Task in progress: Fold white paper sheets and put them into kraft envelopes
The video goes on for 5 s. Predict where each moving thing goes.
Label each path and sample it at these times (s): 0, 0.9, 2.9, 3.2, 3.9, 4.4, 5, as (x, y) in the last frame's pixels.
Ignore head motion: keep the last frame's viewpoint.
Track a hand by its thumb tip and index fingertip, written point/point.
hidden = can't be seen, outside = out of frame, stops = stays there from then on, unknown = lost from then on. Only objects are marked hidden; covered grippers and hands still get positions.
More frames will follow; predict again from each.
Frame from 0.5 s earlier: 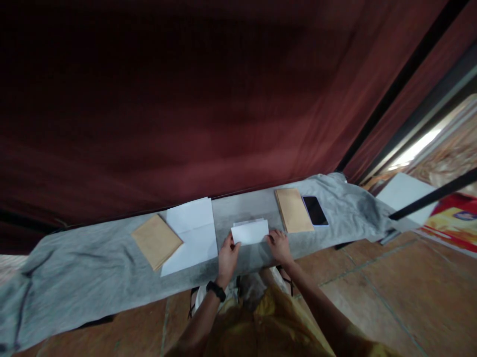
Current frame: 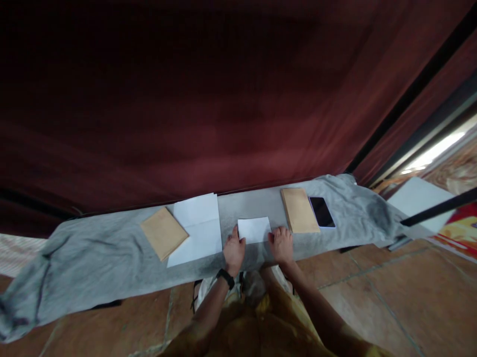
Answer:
left hand: (242, 240)/(236, 228) (255, 236)/(248, 224) (248, 229)/(245, 223) (242, 231)/(242, 223) (244, 241)/(236, 233) (237, 247)/(237, 237) (263, 245)/(255, 231)
right hand: (271, 234)/(272, 232) (263, 236)/(262, 224) (261, 232)/(264, 220) (259, 240)/(257, 223) (262, 237)/(263, 242) (261, 237)/(257, 230) (265, 247)/(264, 232)

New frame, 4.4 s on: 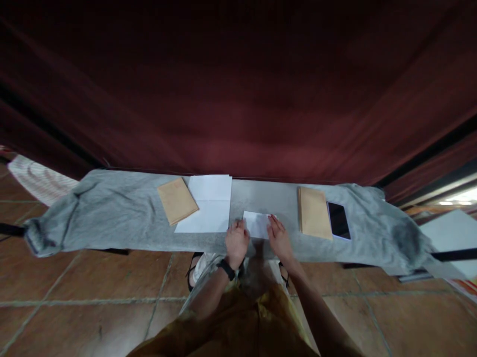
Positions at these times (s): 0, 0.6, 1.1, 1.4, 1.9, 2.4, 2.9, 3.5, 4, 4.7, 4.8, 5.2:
left hand: (243, 231)/(244, 222) (269, 237)/(264, 221) (262, 236)/(256, 221) (268, 238)/(270, 225) (272, 229)/(271, 216) (255, 228)/(249, 214) (256, 228)/(250, 215) (271, 235)/(267, 221) (257, 231)/(252, 216) (264, 232)/(261, 218) (276, 234)/(274, 221) (259, 227)/(256, 213)
right hand: (269, 228)/(267, 221) (271, 240)/(272, 225) (276, 251)/(273, 236) (276, 252)/(273, 238) (274, 250)/(271, 237) (273, 242)/(273, 230) (270, 228)/(273, 216) (277, 228)/(275, 217) (265, 230)/(267, 217) (271, 238)/(274, 223) (274, 239)/(272, 224) (270, 237)/(274, 223)

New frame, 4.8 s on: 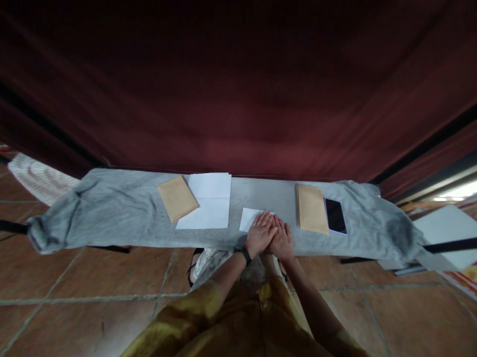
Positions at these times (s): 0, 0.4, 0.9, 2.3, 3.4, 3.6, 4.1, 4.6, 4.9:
kraft envelope: (178, 198) (178, 198) (178, 198) (177, 200) (199, 219) (205, 220) (215, 228) (233, 243) (233, 245)
left hand: (274, 229)/(272, 216) (258, 222)/(254, 209) (249, 226)/(245, 214) (179, 220)/(181, 214) (210, 236)/(214, 231) (216, 237)/(220, 233) (240, 249)/(242, 232) (224, 259)/(235, 231) (225, 259)/(232, 231)
right hand: (272, 233)/(271, 220) (268, 232)/(272, 218) (257, 235)/(259, 221) (257, 235)/(259, 221) (216, 231)/(215, 227) (230, 233)/(230, 230) (240, 228)/(238, 231) (258, 236)/(253, 237) (263, 233)/(259, 239)

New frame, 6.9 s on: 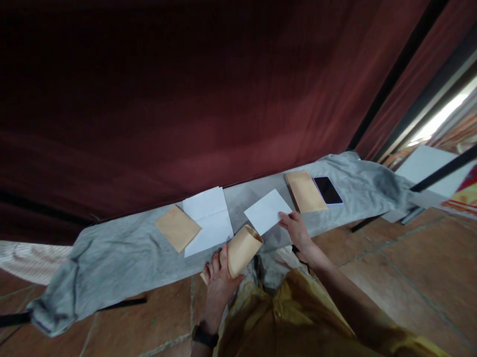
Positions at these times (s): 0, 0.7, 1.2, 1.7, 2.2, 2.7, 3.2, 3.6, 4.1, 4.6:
folded white paper sheet: (268, 212) (269, 224) (267, 223) (270, 222) hidden hidden hidden hidden hidden hidden
kraft envelope: (236, 256) (239, 253) (245, 246) (251, 242) (254, 240) (256, 227) (257, 220) (259, 217) (261, 212) (259, 212)
left hand: (236, 273)/(224, 246) (239, 271)/(228, 244) (244, 263)/(233, 237) (248, 260)/(240, 233) (249, 255)/(244, 229) (257, 248)/(243, 225) (272, 235)/(271, 235) (270, 231)/(267, 233) (277, 234)/(268, 228) (262, 232)/(255, 220)
right hand: (280, 214)/(281, 213) (276, 228)/(278, 227) (275, 226)/(275, 230) (274, 235)/(273, 233) (276, 236)/(274, 232) (281, 229)/(279, 227) (280, 231)/(280, 227) (282, 226)/(280, 224) (279, 225)/(277, 223) (283, 232)/(276, 223)

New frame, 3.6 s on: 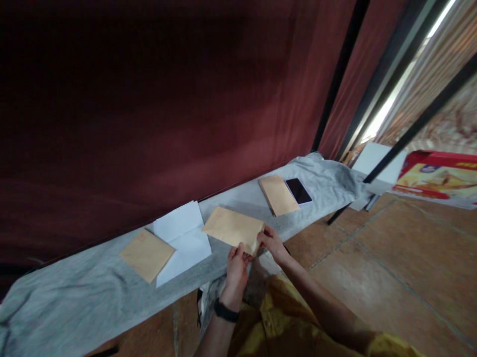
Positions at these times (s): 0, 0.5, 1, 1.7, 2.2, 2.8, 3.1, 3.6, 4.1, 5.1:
left hand: (246, 242)/(243, 244) (253, 243)/(244, 238) (239, 244)/(232, 232) (247, 218)/(244, 208) (244, 224)/(242, 213) (236, 247)/(241, 236) (238, 245)/(241, 235) (241, 213)/(238, 204) (234, 246)/(226, 235) (236, 245)/(235, 232)
right hand: (257, 235)/(256, 232) (255, 234)/(254, 232) (260, 240)/(254, 232) (260, 246)/(247, 239) (258, 245)/(247, 241) (253, 242)/(246, 238) (248, 259)/(242, 247) (245, 261)/(236, 247) (242, 259)/(236, 247) (250, 240)/(248, 246)

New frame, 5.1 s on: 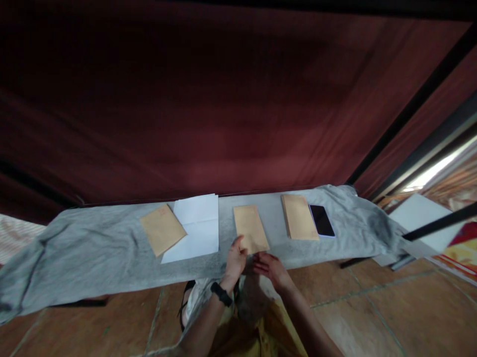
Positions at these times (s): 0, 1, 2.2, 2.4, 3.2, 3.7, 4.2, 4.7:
kraft envelope: (250, 229) (248, 231) (249, 229) (249, 229) (248, 229) (267, 225) (301, 216) (300, 217)
left hand: (244, 252)/(246, 238) (261, 226)/(260, 215) (247, 272)/(250, 257) (243, 258)/(246, 252) (242, 254)/(239, 244) (262, 252)/(259, 244) (236, 257)/(240, 254) (238, 265)/(244, 256)
right hand: (261, 253)/(257, 258) (257, 267)/(253, 249) (260, 261)/(256, 251) (264, 252)/(261, 243) (265, 252)/(266, 244) (275, 249)/(274, 258) (303, 232)/(306, 238) (304, 236)/(304, 241)

